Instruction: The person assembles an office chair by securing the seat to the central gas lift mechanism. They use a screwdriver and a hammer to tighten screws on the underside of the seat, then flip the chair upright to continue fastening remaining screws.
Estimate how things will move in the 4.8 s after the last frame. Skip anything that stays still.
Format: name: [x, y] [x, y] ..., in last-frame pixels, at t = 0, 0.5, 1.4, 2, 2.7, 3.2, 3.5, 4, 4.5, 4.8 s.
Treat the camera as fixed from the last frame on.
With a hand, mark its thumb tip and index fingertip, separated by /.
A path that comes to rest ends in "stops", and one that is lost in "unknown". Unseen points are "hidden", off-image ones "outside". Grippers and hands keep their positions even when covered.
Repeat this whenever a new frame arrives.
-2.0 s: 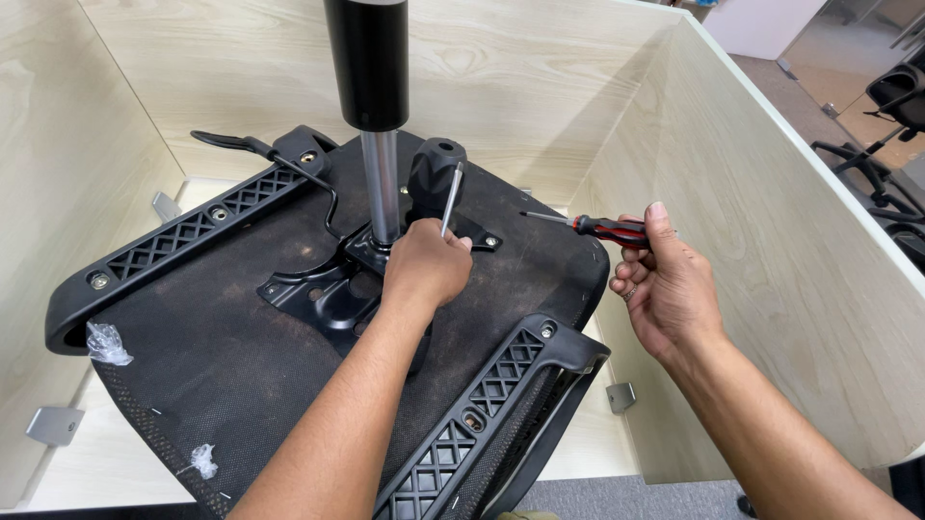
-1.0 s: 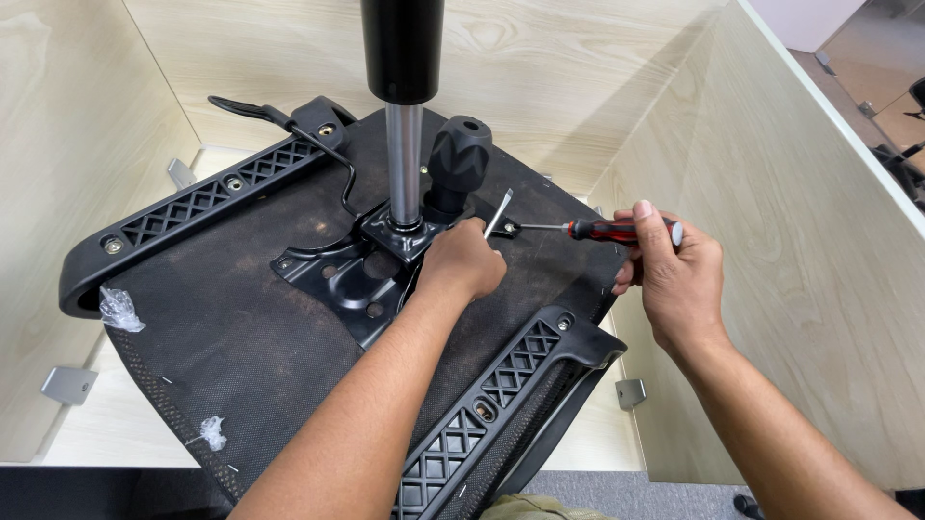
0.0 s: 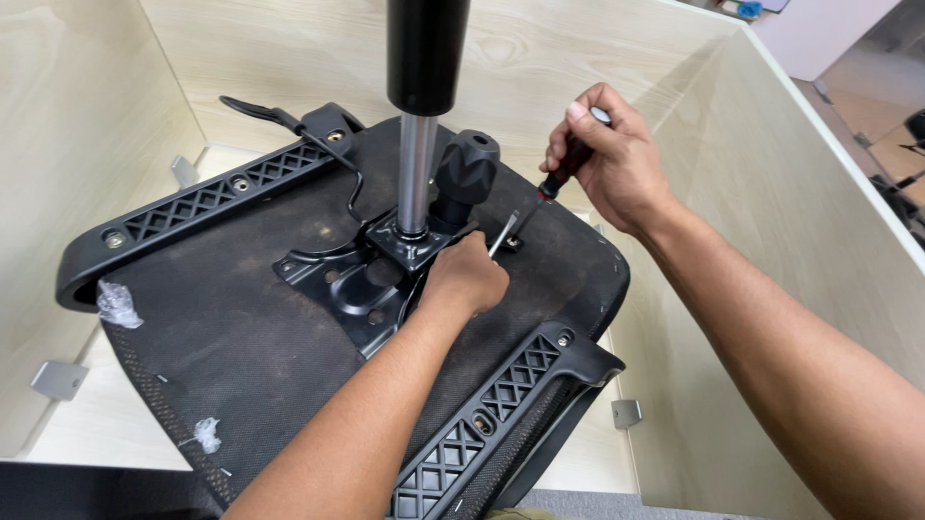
red and black screwdriver: [561, 173] [564, 181] [613, 212] [582, 270] [575, 265] stops
black-handled flathead screwdriver: [490, 254] [492, 256] [469, 282] [497, 263] [562, 237] [583, 280] [573, 295] [494, 229] [506, 218] [506, 207]
left hand: [485, 272]/[476, 239] [491, 267]/[477, 234] [490, 236]/[499, 267] [511, 206]/[526, 246] [520, 167]/[528, 219] [564, 293]/[559, 249] [563, 302]/[569, 273] [527, 233]/[521, 232] [528, 226]/[520, 230] [529, 216]/[522, 218]
right hand: [581, 107]/[581, 120] [593, 81]/[601, 134] [653, 193]/[654, 192] [588, 296]/[592, 267] [592, 287]/[596, 257] [604, 301]/[625, 279] [560, 325]/[594, 278] [578, 285]/[602, 242] [584, 297]/[605, 266] [587, 296]/[602, 269]

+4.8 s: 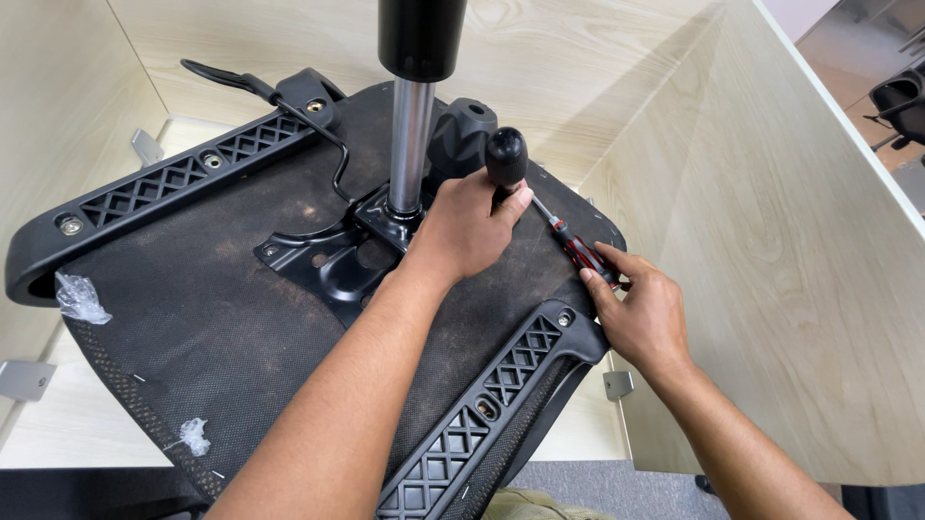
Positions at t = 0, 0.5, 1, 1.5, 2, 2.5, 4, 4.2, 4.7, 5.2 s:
red and black screwdriver: [571, 243] [571, 245] [614, 211] [574, 188] [614, 142] [585, 177] [663, 150] [591, 174] [599, 151] [588, 177]
right hand: [585, 274]/[599, 246] [586, 272]/[599, 245] [658, 209]/[674, 189] [577, 228]/[567, 227] [681, 178]/[666, 171] [627, 203]/[616, 184] [712, 224]/[710, 210] [618, 188]/[611, 180] [650, 202]/[634, 198] [647, 220]/[633, 216]

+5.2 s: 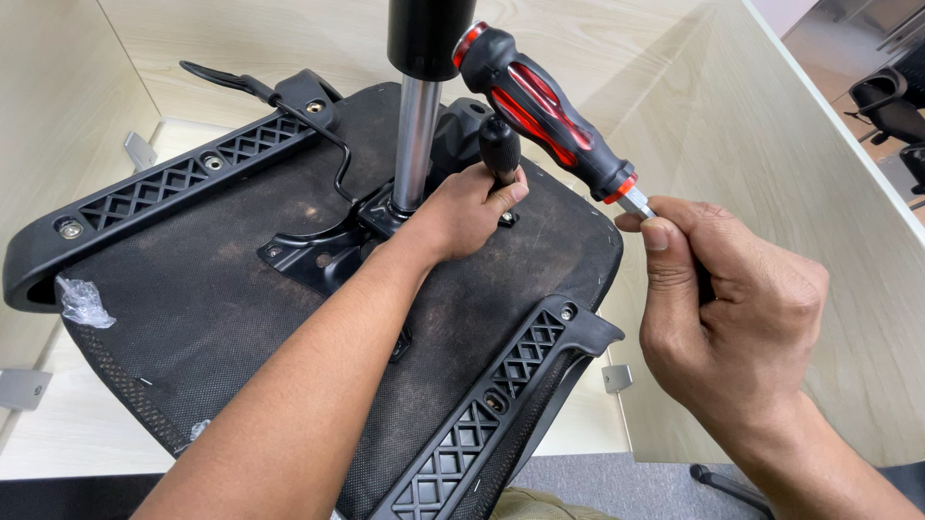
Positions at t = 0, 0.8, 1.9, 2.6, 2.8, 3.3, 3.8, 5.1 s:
red and black screwdriver: [604, 173] [618, 193] [608, 202] [537, 184] [542, 211] [549, 203] [597, 188] [561, 243]
left hand: [525, 182]/[518, 196] [518, 169]/[514, 180] [518, 172]/[513, 185] [518, 182]/[509, 183] [516, 189]/[513, 191] [521, 184]/[515, 198] [522, 187]/[512, 197] [513, 166]/[516, 147]
right hand: [660, 216]/[644, 212] [672, 234]/[651, 231] [652, 234]/[635, 230] [603, 222]/[568, 269] [595, 244]/[576, 288] [607, 247]/[578, 296] [614, 211]/[597, 265] [618, 287]/[600, 341]

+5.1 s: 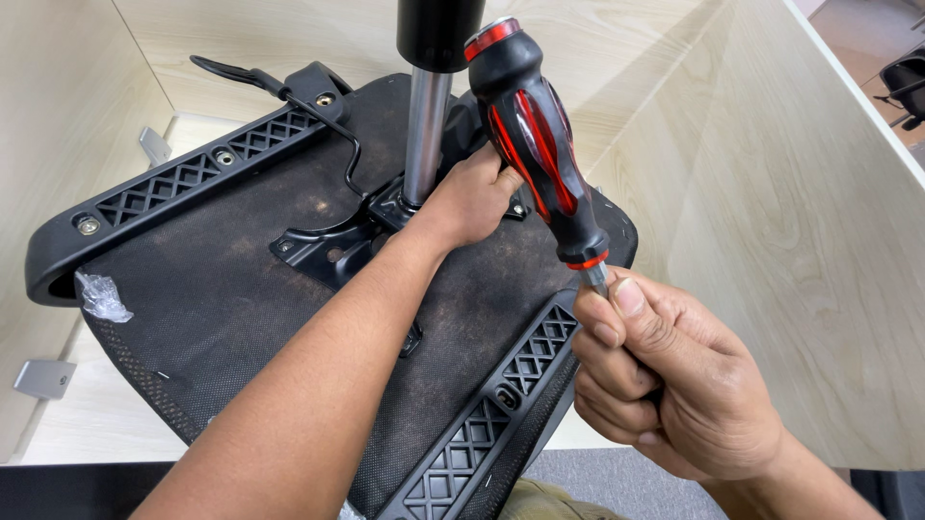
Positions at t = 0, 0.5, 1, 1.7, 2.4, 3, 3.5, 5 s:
red and black screwdriver: [578, 238] [574, 242] [581, 239] [577, 238] [641, 181] [581, 192] [612, 182] [686, 165]
black-handled flathead screwdriver: [499, 156] hidden hidden hidden [528, 152] stops
left hand: [526, 158]/[529, 138] [537, 164]/[545, 168] [521, 162]/[528, 174] [527, 161]/[529, 175] [545, 169]/[529, 180] [547, 165]/[534, 174] [548, 167]/[536, 180] [547, 168]/[533, 182]
right hand: [637, 283]/[618, 339] [633, 286]/[611, 343] [635, 283]/[617, 341] [636, 288]/[615, 342] [654, 232]/[621, 278] [598, 235]/[566, 278] [645, 255]/[607, 300] [705, 243]/[651, 291]

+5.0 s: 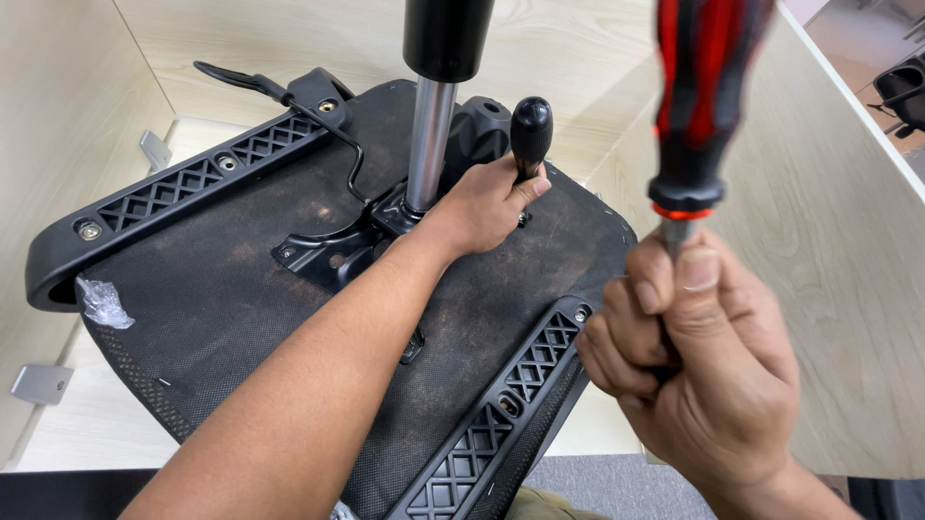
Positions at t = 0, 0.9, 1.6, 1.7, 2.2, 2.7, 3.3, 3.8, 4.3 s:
red and black screwdriver: [688, 181] [616, 195] [673, 201] [549, 210] [621, 206] [645, 179] [612, 196] [592, 239] [601, 210]
black-handled flathead screwdriver: [526, 163] [527, 168] [528, 169] [517, 169] [528, 168] [527, 170] [531, 175] stops
left hand: [547, 179]/[534, 192] [548, 180]/[532, 191] [548, 184]/[533, 194] [551, 183]/[541, 186] [550, 182]/[533, 194] [548, 186]/[532, 195] [553, 191]/[536, 196] [553, 197]/[538, 201] [557, 198]/[539, 198]
right hand: [707, 258]/[654, 304] [650, 260]/[609, 305] [672, 221]/[606, 256] [565, 221]/[537, 268] [646, 284]/[604, 322] [667, 256]/[627, 298] [641, 265]/[604, 305] [596, 242]/[557, 290] [627, 275]/[591, 309]

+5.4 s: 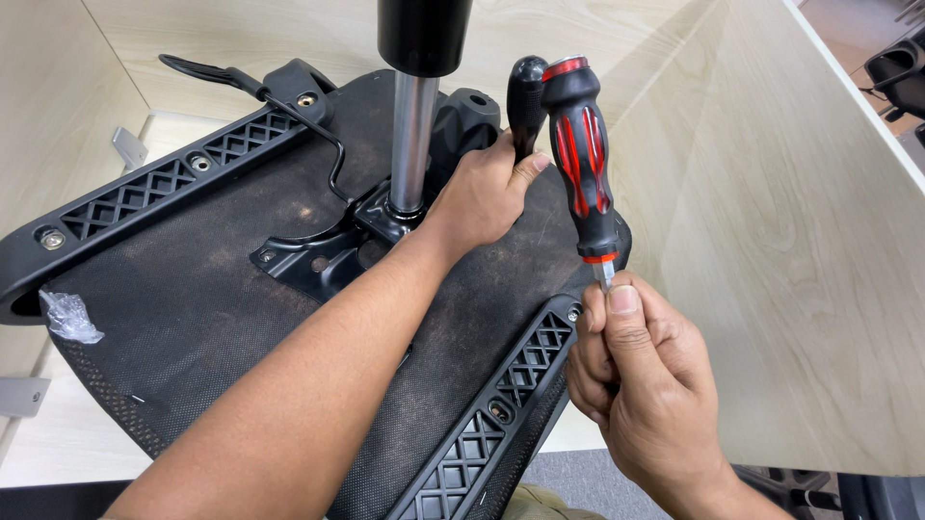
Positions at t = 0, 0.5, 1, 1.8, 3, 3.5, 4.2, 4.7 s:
red and black screwdriver: [596, 237] [595, 242] [624, 212] [613, 234] [627, 145] [735, 138] [630, 194] [641, 197]
black-handled flathead screwdriver: [522, 144] [524, 144] [537, 158] [531, 152] [534, 159] [539, 160] [523, 152] [524, 150]
left hand: [542, 149]/[532, 160] [542, 151]/[533, 163] [559, 168]/[547, 170] [553, 165]/[542, 164] [554, 173]/[542, 178] [557, 174]/[543, 179] [544, 160]/[531, 170] [544, 164]/[528, 178]
right hand: [623, 291]/[591, 327] [622, 293]/[590, 333] [648, 265]/[614, 306] [648, 296]/[622, 332] [675, 177]/[668, 210] [722, 171]/[698, 212] [678, 261]/[666, 291] [676, 252]/[661, 282]

